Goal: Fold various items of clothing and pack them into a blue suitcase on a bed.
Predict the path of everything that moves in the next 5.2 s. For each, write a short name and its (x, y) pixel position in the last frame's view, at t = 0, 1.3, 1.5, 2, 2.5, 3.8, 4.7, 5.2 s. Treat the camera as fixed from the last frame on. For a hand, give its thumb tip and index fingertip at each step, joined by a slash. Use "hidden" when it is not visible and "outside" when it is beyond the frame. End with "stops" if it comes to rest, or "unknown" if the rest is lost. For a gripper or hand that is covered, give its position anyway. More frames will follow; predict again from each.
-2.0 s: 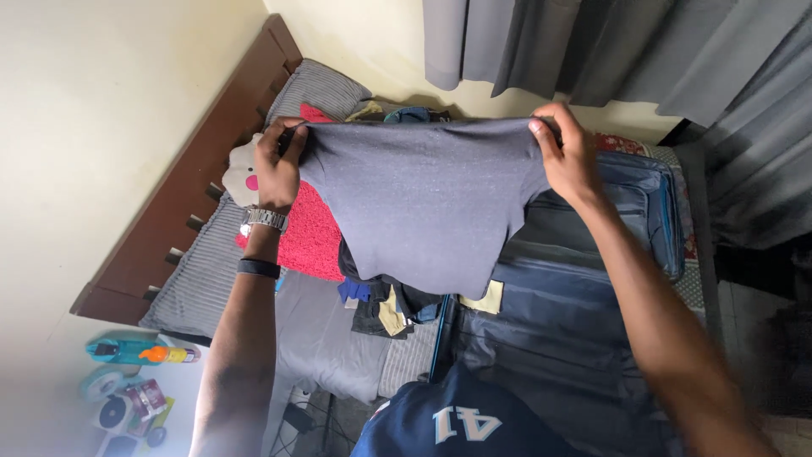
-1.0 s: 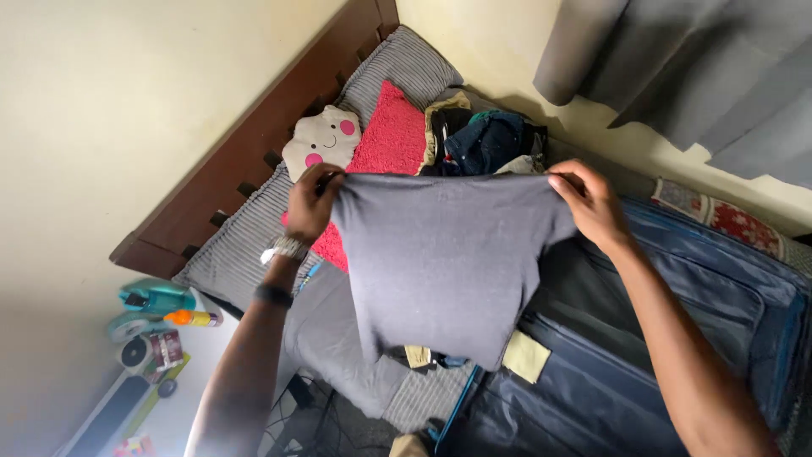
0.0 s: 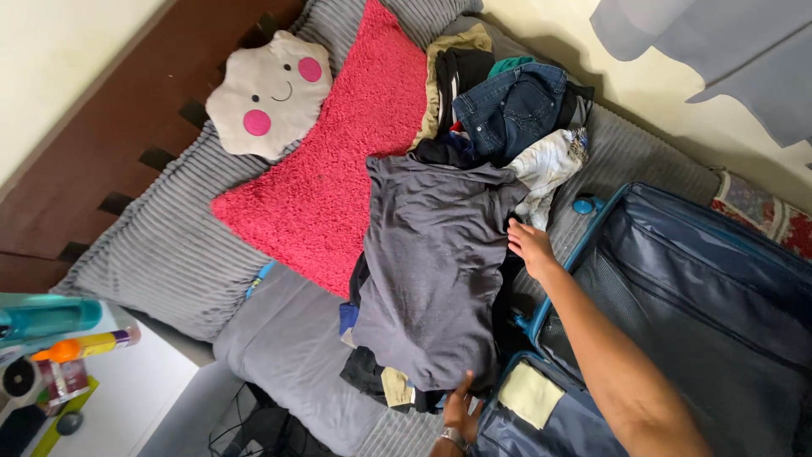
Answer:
grey T-shirt: (431, 267) (440, 265) (429, 252) (416, 257) (424, 268) (428, 276) (442, 320) (442, 313)
right hand: (510, 222)/(510, 226) (531, 164)/(542, 165) (506, 144)/(517, 137) (449, 166)/(455, 148) (470, 232)/(475, 231) (463, 409)/(465, 397) (507, 443)/(507, 423) outside/(484, 432)

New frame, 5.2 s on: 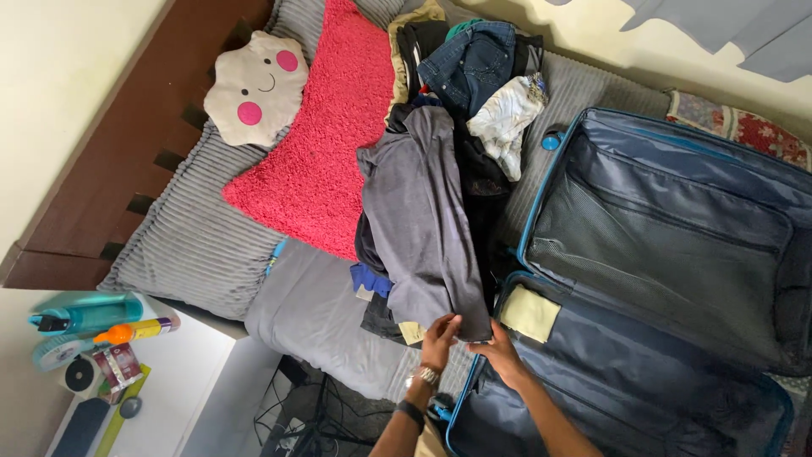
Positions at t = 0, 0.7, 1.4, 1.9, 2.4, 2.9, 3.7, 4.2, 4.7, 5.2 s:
grey T-shirt: (421, 228) (426, 227) (427, 234) (425, 237) (421, 222) (419, 220) (427, 230) (432, 223) stops
left hand: (456, 322)/(454, 318) (466, 325)/(454, 321) (410, 327)/(412, 326) (394, 339)/(384, 337) (462, 343)/(463, 322) (414, 301)/(392, 294) (414, 305)/(419, 302) (433, 333)/(419, 308) (462, 350)/(454, 317) (454, 351)/(450, 320)
right hand: (467, 344)/(471, 319) (498, 331)/(493, 324) (507, 342)/(512, 323) (505, 340)/(490, 336) (472, 341)/(475, 336) (472, 335)/(476, 324) (484, 338)/(480, 324) (470, 344)/(474, 318) (475, 336)/(473, 332) (487, 328)/(479, 325)

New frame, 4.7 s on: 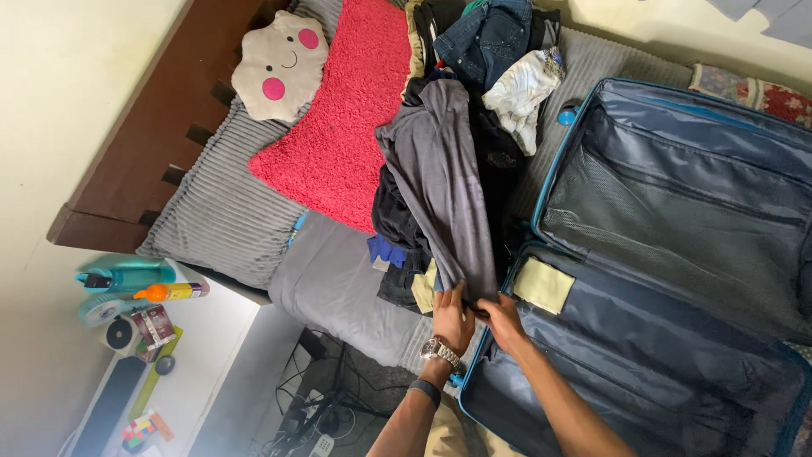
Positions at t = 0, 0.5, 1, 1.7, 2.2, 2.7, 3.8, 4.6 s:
grey T-shirt: (443, 188) (442, 191) (438, 188) (448, 203) (540, 212) (594, 396) (670, 179) (629, 186)
left hand: (464, 309)/(458, 277) (457, 308)/(453, 279) (468, 317)/(465, 290) (429, 266)/(431, 266) (494, 268)/(476, 223) (609, 296)/(619, 181) unknown
right hand: (479, 300)/(477, 297) (490, 291)/(482, 289) (467, 290)/(465, 289) (491, 272)/(494, 259) (564, 145)/(587, 82) (700, 298)/(644, 200) unknown

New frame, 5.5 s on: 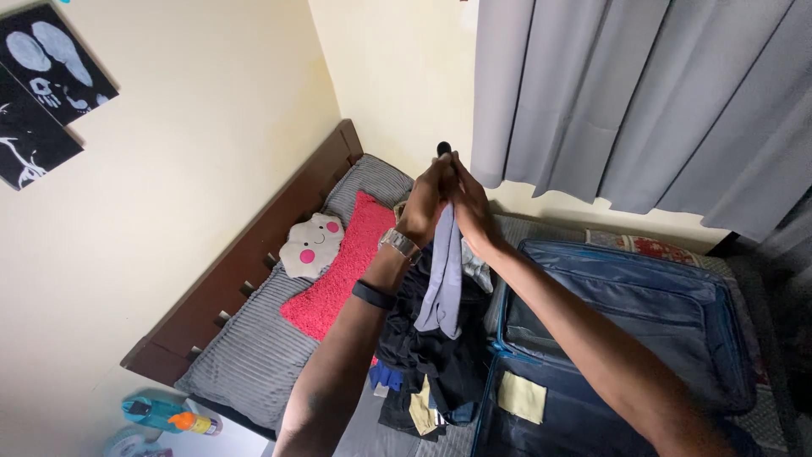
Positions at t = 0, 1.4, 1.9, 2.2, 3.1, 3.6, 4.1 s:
grey T-shirt: (444, 248) (448, 226) (455, 212) (469, 210) (471, 205) (481, 224) (476, 209)
left hand: (445, 158)/(452, 164) (462, 259)/(461, 239) (458, 250)/(452, 246) (447, 250)/(451, 226) (478, 264)/(475, 255) (466, 283)/(479, 267) (478, 287)/(478, 279)
right hand: (452, 173)/(449, 170) (463, 121)/(439, 110) (476, 103)/(456, 85) (491, 106)/(468, 91) (479, 107)/(457, 83) (482, 108)/(473, 85) (483, 100)/(477, 78)

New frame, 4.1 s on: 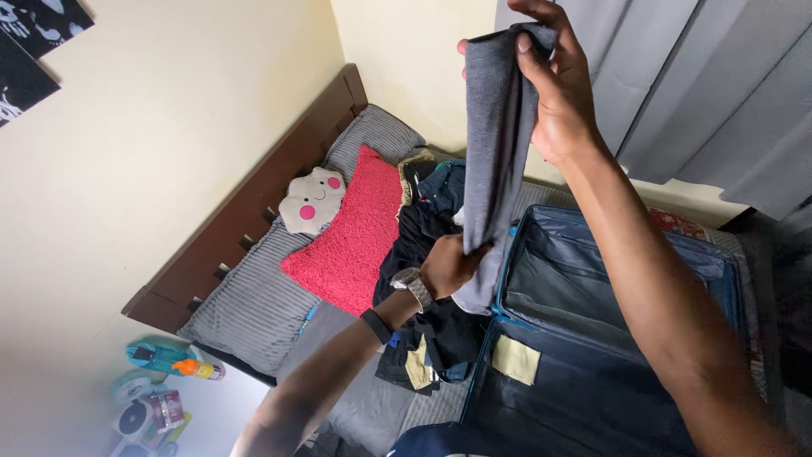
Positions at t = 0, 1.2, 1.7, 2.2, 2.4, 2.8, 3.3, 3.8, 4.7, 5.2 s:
grey T-shirt: (492, 171) (450, 239) (468, 219) (455, 269) (451, 278) (439, 273) (455, 273) (453, 257) (456, 253) (461, 258)
left hand: (485, 253)/(485, 245) (475, 215)/(480, 192) (499, 181)/(502, 155) (447, 198)/(448, 185) (437, 201)/(444, 199) (437, 215)/(446, 214) (419, 225)/(436, 244) (460, 261)/(459, 201) (467, 270)/(463, 252) (476, 263)/(472, 251)
right hand: (517, 42)/(511, 12) (482, 224)/(460, 220) (451, 258)/(457, 224) (459, 289)/(442, 264) (457, 300)/(445, 280) (447, 297)/(443, 283) (469, 273)/(467, 252) (467, 258)/(464, 242) (467, 284)/(468, 258) (504, 273)/(486, 270)

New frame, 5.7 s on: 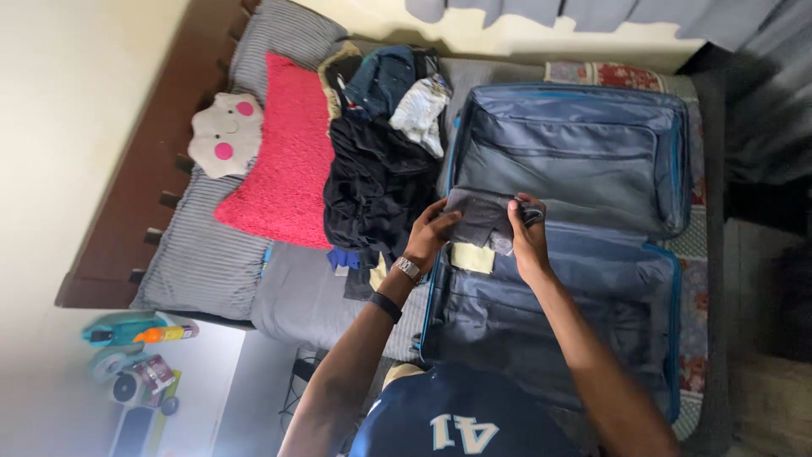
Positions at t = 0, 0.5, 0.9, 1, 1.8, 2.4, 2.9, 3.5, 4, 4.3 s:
grey T-shirt: (485, 218) (519, 250) (522, 253) (522, 245) (517, 252) (509, 257) (509, 257) (509, 257) hidden hidden
black garment with embroidered logo: (377, 188) (377, 188) (377, 188) (377, 188) (377, 188) (377, 188) (381, 187) (369, 195) (382, 217) (384, 252)
left hand: (454, 216)/(449, 199) (499, 249)/(497, 235) (500, 259)/(504, 240) (499, 257)/(507, 239) (507, 282)/(509, 256) (422, 251)/(422, 231) (371, 238)/(360, 232) (367, 264)/(359, 241) (338, 231)/(343, 226) (403, 259)/(409, 256)
right hand: (513, 205)/(517, 197) (534, 252)/(557, 241) (530, 254)/(551, 240) (527, 250)/(547, 233) (523, 278)/(519, 248) (457, 250)/(454, 240) (378, 257)/(378, 237) (415, 211)/(416, 212) (385, 250)/(376, 239) (416, 298)/(414, 283)

